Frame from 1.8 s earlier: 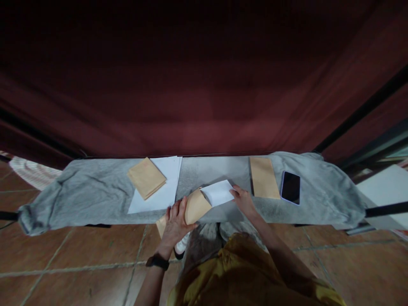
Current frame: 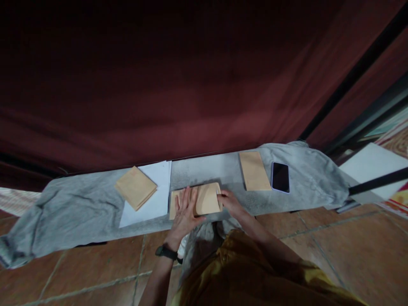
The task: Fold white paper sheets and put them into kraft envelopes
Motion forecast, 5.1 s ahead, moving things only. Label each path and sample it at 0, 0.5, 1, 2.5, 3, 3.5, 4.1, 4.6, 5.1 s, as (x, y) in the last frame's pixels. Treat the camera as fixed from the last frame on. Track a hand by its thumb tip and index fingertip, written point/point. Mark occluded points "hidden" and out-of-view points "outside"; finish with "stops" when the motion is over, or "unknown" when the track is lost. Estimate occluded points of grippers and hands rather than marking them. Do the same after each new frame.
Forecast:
kraft envelope: (198, 201) (202, 187) (201, 187) (201, 188) (200, 184) stops
left hand: (203, 214)/(194, 191) (209, 204)/(204, 200) (200, 205)/(197, 196) (208, 183)/(208, 174) (211, 197)/(214, 187) (209, 209)/(214, 203) (201, 214)/(207, 207) stops
right hand: (215, 197)/(215, 198) (215, 198)/(213, 196) (219, 210)/(213, 205) (215, 202)/(215, 205) (216, 203)/(215, 205) (216, 201)/(213, 203) (204, 182)/(199, 174) (203, 189)/(198, 179) (208, 198)/(199, 192)

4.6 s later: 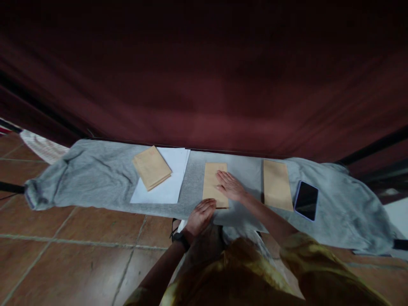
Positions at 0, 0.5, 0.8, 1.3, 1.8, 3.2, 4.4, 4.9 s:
left hand: (212, 212)/(219, 209) (212, 213)/(219, 208) (212, 212)/(219, 207) (213, 212)/(218, 207) (213, 211)/(218, 208) (230, 181)/(228, 169) (218, 227)/(220, 207) (216, 227)/(217, 206)
right hand: (217, 187)/(215, 176) (220, 199)/(213, 189) (217, 180)/(212, 171) (215, 195)/(209, 185) (221, 208)/(214, 202) (220, 223)/(218, 209) (222, 226)/(221, 209) (223, 223)/(225, 208)

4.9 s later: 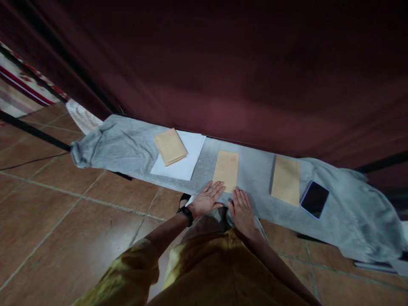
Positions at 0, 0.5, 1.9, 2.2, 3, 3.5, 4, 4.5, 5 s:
kraft envelope: (226, 172) (227, 170) (227, 170) (226, 170) (246, 169) (235, 174) stops
left hand: (221, 206)/(225, 189) (220, 203)/(222, 187) (216, 187)/(215, 176) (217, 185)/(216, 181) (232, 185)/(228, 181) (228, 187)/(223, 178) (223, 189)/(221, 178) (242, 178)/(242, 168) (245, 168)/(245, 158)
right hand: (229, 204)/(232, 191) (223, 204)/(227, 191) (227, 204)/(232, 191) (227, 204)/(232, 191) (240, 186)/(235, 186) (235, 192)/(226, 196) (235, 202)/(232, 191) stops

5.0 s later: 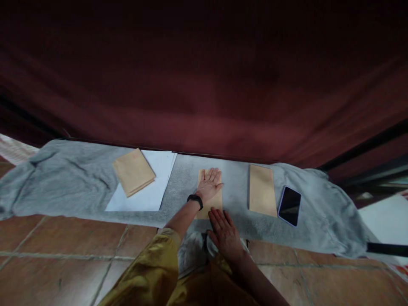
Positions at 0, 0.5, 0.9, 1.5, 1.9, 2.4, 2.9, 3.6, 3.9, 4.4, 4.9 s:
left hand: (222, 184)/(221, 173) (220, 198)/(224, 187) (219, 209)/(223, 197) (211, 235)/(216, 216) (205, 239)/(213, 220) (202, 238)/(208, 220) (212, 238)/(217, 219) stops
right hand: (210, 231)/(209, 214) (212, 230)/(209, 215) (220, 225)/(214, 215) (218, 227)/(214, 212) (214, 231)/(213, 215) (221, 233)/(218, 217) (221, 229)/(218, 216) (212, 200)/(210, 189) (213, 191)/(212, 180) (214, 193)/(213, 183) (215, 194)/(214, 182)

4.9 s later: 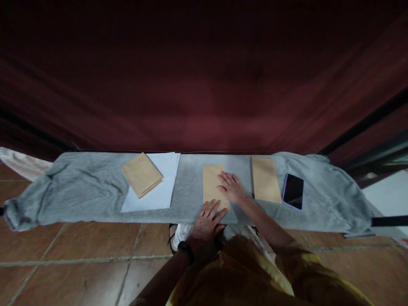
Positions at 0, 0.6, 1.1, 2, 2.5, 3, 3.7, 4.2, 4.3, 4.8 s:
left hand: (224, 226)/(227, 210) (223, 226)/(227, 211) (223, 226)/(226, 211) (225, 227)/(227, 211) (219, 215)/(223, 206) (226, 191)/(226, 180) (225, 189)/(225, 178) (211, 211)/(211, 198) (209, 212)/(208, 201) (213, 204)/(210, 200)
right hand: (220, 187)/(218, 177) (219, 186)/(217, 177) (219, 184)/(218, 175) (220, 181)/(220, 171) (225, 213)/(221, 200) (225, 218)/(220, 206) stops

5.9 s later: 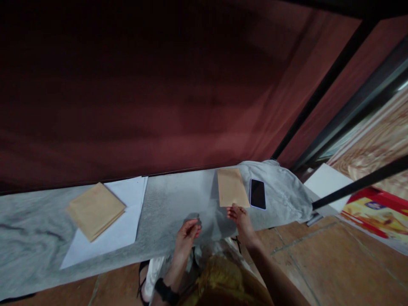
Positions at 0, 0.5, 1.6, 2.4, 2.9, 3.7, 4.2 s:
flat white paper sheet: (119, 222) (119, 222) (120, 220) (127, 219) (178, 210) (182, 208) (183, 209)
left hand: (199, 225)/(197, 223) (174, 228)/(174, 228) (128, 236)/(131, 233) (150, 227)/(154, 224) (197, 227)/(197, 221) (182, 233)/(177, 217) (180, 246)/(181, 230)
right hand: (233, 204)/(231, 210) (236, 205)/(235, 209) (236, 211)/(233, 213) (228, 212)/(227, 215) (203, 213)/(200, 208) (194, 224)/(193, 210) (201, 219)/(203, 205)

